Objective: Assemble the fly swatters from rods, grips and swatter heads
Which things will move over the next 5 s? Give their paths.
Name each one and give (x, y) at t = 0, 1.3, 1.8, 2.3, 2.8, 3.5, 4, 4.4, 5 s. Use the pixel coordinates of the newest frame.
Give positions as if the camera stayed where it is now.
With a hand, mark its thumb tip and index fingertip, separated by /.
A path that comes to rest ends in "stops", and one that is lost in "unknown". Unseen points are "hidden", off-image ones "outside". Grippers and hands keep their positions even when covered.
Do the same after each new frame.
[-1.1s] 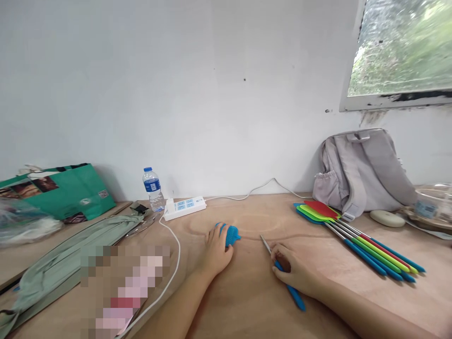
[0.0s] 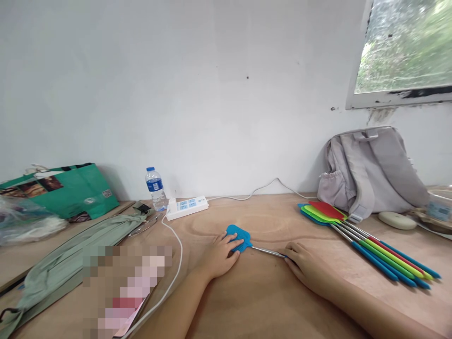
blue swatter head: (237, 238) (236, 239) (235, 238) (232, 234) (228, 234) (230, 238) (232, 243) (236, 245) (232, 236)
left hand: (239, 253)/(245, 242) (237, 254)/(242, 244) (227, 252)/(237, 237) (225, 239)/(225, 228) (223, 230)/(224, 230) (237, 249)/(236, 251) (240, 254)/(233, 260) (241, 253)/(236, 256) (233, 242)/(230, 243)
right hand: (288, 258)/(279, 260) (285, 258)/(279, 258) (286, 256)/(279, 255) (294, 261)/(279, 254) (290, 260)/(281, 256) (287, 252)/(282, 250) (286, 260)/(293, 274) (285, 260)/(299, 278) (288, 261)/(286, 259)

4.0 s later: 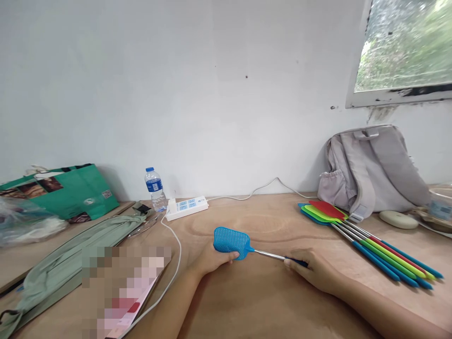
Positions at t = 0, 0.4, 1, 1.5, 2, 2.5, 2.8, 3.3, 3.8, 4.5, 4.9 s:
blue swatter head: (232, 243) (235, 245) (232, 237) (311, 177) (303, 216) (312, 209) stops
metal rod with blue grip: (285, 258) (288, 259) (286, 255) (362, 218) (354, 241) stops
left hand: (239, 254)/(233, 260) (241, 253)/(236, 257) (233, 242)/(229, 243) (229, 237)/(229, 235) (230, 238)/(230, 237) (231, 238)/(231, 238) (232, 238)/(232, 239) (246, 263)/(252, 268) (258, 271)/(260, 270) stops
right hand: (286, 261)/(294, 275) (285, 261)/(299, 278) (288, 261)/(287, 260) (355, 223)/(355, 221) (349, 243)/(346, 236) (350, 239)/(343, 232) (349, 240)/(341, 231) (302, 277)/(301, 280) (271, 279)/(275, 287) stops

